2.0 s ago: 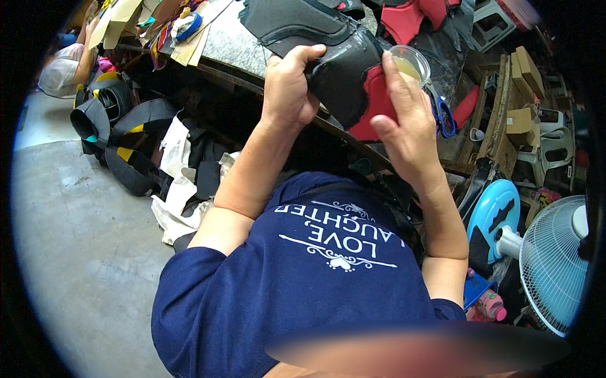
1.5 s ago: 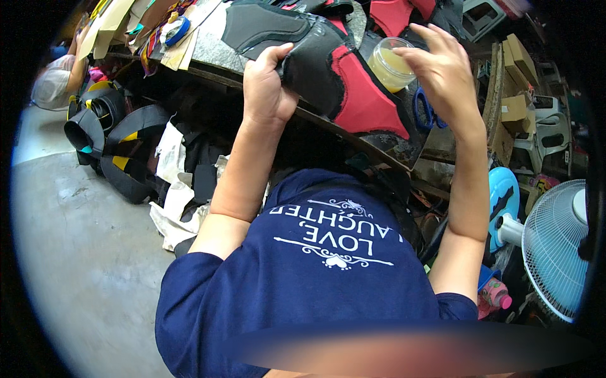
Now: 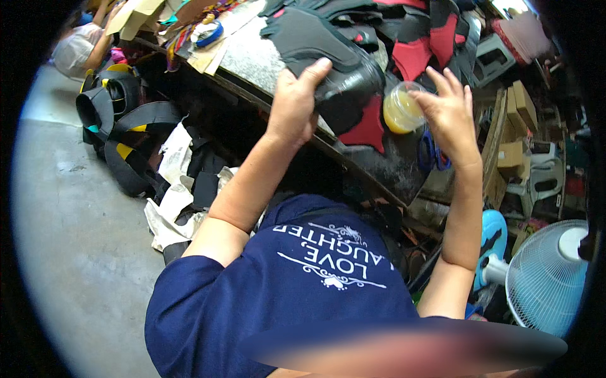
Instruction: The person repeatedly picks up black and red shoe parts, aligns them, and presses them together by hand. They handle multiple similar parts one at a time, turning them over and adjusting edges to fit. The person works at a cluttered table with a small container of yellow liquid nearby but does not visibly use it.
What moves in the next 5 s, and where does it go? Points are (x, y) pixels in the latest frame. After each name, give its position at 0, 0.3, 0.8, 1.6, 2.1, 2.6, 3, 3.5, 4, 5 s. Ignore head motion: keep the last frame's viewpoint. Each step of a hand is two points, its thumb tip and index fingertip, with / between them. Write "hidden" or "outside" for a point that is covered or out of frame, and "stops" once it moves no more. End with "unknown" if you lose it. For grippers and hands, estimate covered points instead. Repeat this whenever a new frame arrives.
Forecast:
black and red shoe upper: (339, 76) (347, 69) (333, 33) (310, 97) (322, 102) (191, 71) (326, 71) (375, 109) (364, 122) (355, 125)
blue-handled scissors: (429, 147) (429, 147) (429, 147) (409, 147) (408, 160) (411, 162) (443, 148) (433, 154) stops
left hand: (326, 60)/(330, 53) (341, 57)/(341, 45) (315, 18)/(327, 8) (324, 82)/(329, 66) (311, 92)/(315, 83) (301, 95)/(302, 86) (308, 81)/(315, 39) (366, 94)/(368, 69) (387, 77)/(395, 52) (389, 87)/(402, 60)
right hand: (413, 101)/(418, 94) (443, 110)/(438, 96) (426, 155)/(443, 121) (394, 177)/(441, 113) (398, 179)/(425, 101) (402, 184)/(416, 111) (439, 148)/(465, 112) (441, 109)/(464, 67) (410, 92)/(411, 47) (462, 118)/(428, 58)

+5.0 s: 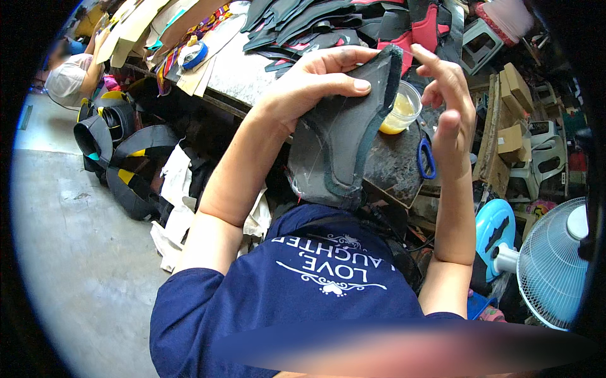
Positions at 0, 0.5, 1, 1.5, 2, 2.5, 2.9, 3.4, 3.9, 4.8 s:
black and red shoe upper: (343, 132) (335, 99) (336, 77) (326, 63) (341, 73) (333, 54) (339, 65) outside (416, 17) (417, 25)
left hand: (372, 90)/(383, 59) (306, 21)/(318, 11) (343, 89)/(344, 77) (327, 68)/(337, 65) (338, 71)/(354, 78) (323, 58)/(341, 63) (357, 98)/(356, 78) (341, 98)/(330, 68) (338, 99)/(334, 81) (339, 98)/(336, 82)
right hand: (449, 111)/(408, 53) (377, 149)/(394, 76) (402, 88)/(399, 64) (422, 118)/(428, 103) (437, 161)/(396, 76) (488, 168)/(407, 81) (474, 80)/(427, 43) unknown

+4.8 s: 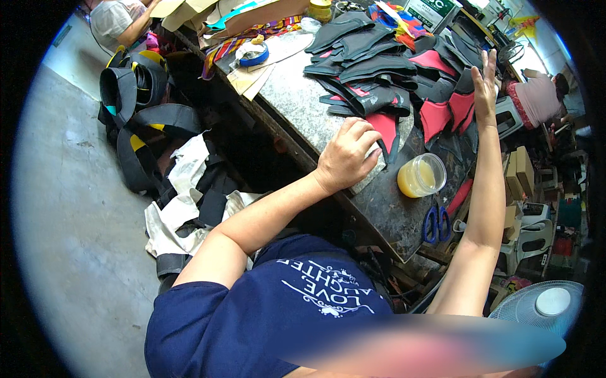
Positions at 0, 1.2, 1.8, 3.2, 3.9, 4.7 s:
black shoe upper: (336, 30) (353, 26) (345, 26) (360, 142) (372, 152) (375, 132)
left hand: (376, 151)/(380, 136) (349, 36)/(331, 18) (356, 31)/(348, 28) (359, 143)/(362, 127) (371, 150)/(375, 132) (366, 130)/(374, 134)
right hand: (474, 66)/(494, 49) (440, 190)/(440, 172) (441, 198)/(446, 189) (435, 178)/(388, 152) (382, 198)/(405, 141) (451, 189)/(451, 176)

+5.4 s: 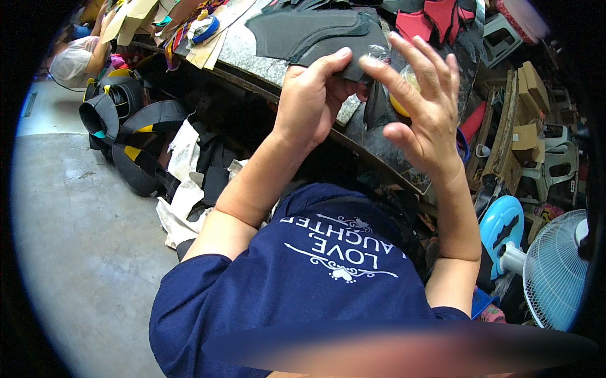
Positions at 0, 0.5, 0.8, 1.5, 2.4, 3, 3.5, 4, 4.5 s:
black shoe upper: (336, 43) (332, 43) (324, 39) (344, 50) (339, 67) (329, 67) (318, 65) (317, 58) (306, 51)
left hand: (338, 49)/(353, 48) (330, 49)/(352, 46) (332, 49)/(351, 48) (341, 73)/(352, 74) (283, 52)/(305, 47) (290, 55)/(309, 51) (284, 57)/(303, 50) (294, 57)/(317, 50) (248, 34)/(270, 22)
right hand: (375, 136)/(368, 70) (378, 137)/(378, 49) (360, 159)/(347, 76) (456, 88)/(396, 30) (414, 67)/(381, 54) (363, 85)/(367, 42) (353, 87)/(359, 48) (340, 99)/(355, 39) (424, 93)/(412, 73)

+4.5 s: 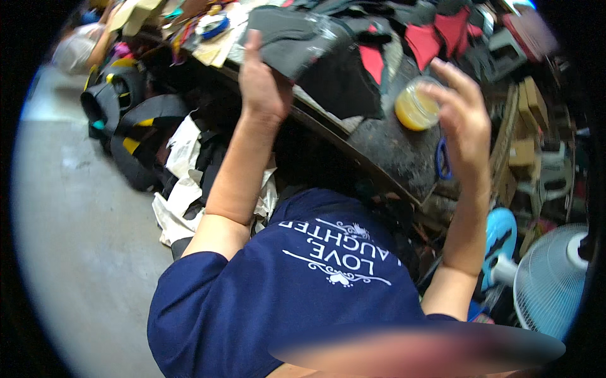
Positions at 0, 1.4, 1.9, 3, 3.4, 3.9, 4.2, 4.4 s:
black shoe upper: (317, 57) (258, 82) (257, 81) (267, 77) (285, 42) (339, 64) (340, 75) (340, 80)
left hand: (262, 35)/(284, 25) (215, 81)/(220, 72) (208, 77)/(217, 71) (216, 66)/(213, 60) (229, 12)/(223, 2) (324, 31)/outside (330, 38)/outside (333, 43)/outside
right hand: (433, 110)/(422, 88) (314, 116)/(340, 73) (338, 123)/(362, 86) (345, 154)/(370, 128) (414, 103)/(427, 101) (498, 60)/outside (408, 9)/outside (416, 14)/outside

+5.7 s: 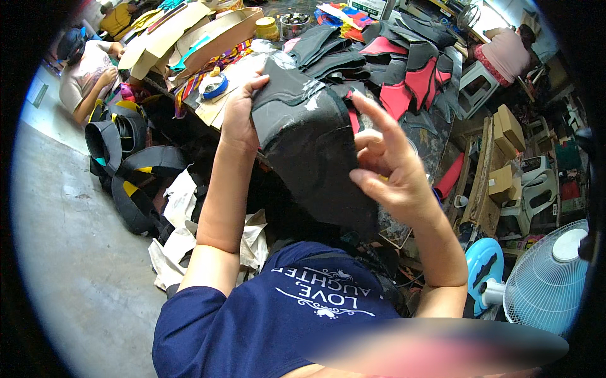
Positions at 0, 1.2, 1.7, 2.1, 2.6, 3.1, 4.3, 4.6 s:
black shoe upper: (312, 142) (403, 81) stops
stack of black and red shoe uppers: (329, 55) (329, 55) (329, 55) (329, 55) (329, 55) (329, 55) (333, 93) (335, 95)
left hand: (262, 75)/(277, 64) (321, 134)/(317, 117) (319, 120)/(318, 117) (322, 66)/(322, 57) (319, 73)/(286, 39) (318, 96)/(324, 89) (326, 87)/(303, 54) (332, 96)/(313, 63)
right hand: (357, 180)/(353, 103) (424, 84)/(422, 63) (399, 168)/(400, 129) (383, 160)/(395, 148) (427, 190)/(427, 169) (396, 196)/(442, 152) (412, 166)/(444, 131) (404, 155)/(431, 114)

